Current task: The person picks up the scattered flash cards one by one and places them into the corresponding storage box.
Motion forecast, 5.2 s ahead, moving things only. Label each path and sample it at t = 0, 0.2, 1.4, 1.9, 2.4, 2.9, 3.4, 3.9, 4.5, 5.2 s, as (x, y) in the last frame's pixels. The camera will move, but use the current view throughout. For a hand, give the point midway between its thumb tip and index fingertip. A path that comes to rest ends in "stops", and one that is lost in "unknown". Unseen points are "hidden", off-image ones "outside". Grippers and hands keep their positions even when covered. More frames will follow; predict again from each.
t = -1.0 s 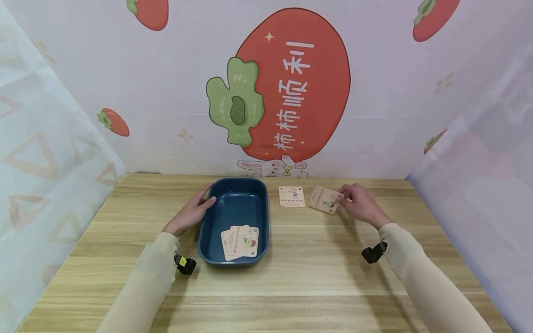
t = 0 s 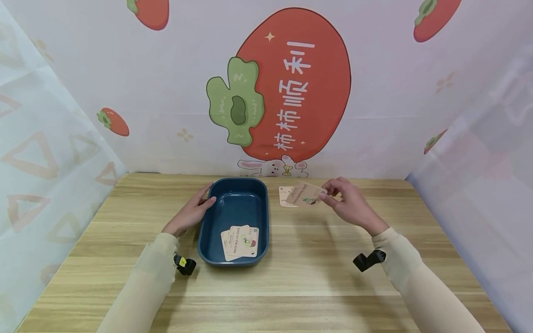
beige illustrated flash card: (306, 195) (301, 196) (259, 218) (255, 223) (253, 225) (251, 235) (243, 243) stops
right hand: (321, 198) (315, 200) (274, 216) (269, 220) (267, 225) (265, 229) (265, 230) (275, 224) (292, 208) (297, 199)

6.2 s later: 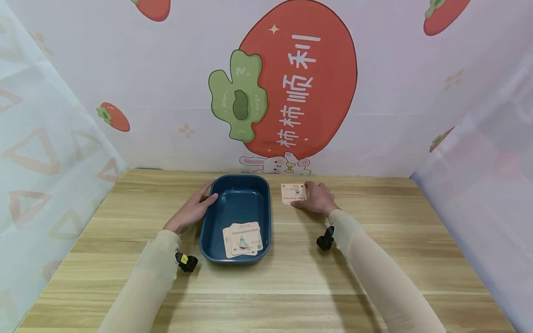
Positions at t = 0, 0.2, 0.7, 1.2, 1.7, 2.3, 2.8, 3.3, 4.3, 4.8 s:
beige illustrated flash card: (294, 193) (294, 193) (296, 196) (298, 199) (301, 196) (304, 195) (295, 189) (280, 192) (253, 222) (252, 226)
right hand: (299, 195) (300, 194) (302, 197) (308, 197) (313, 197) (315, 196) (308, 191) (293, 194) (264, 220) (263, 224)

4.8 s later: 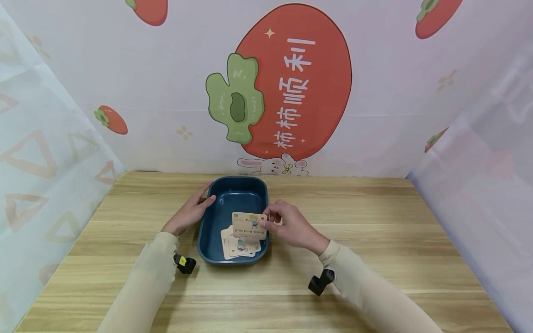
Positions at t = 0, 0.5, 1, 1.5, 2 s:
beige illustrated flash card: (250, 227) (253, 231) (252, 232) (250, 236) (243, 242)

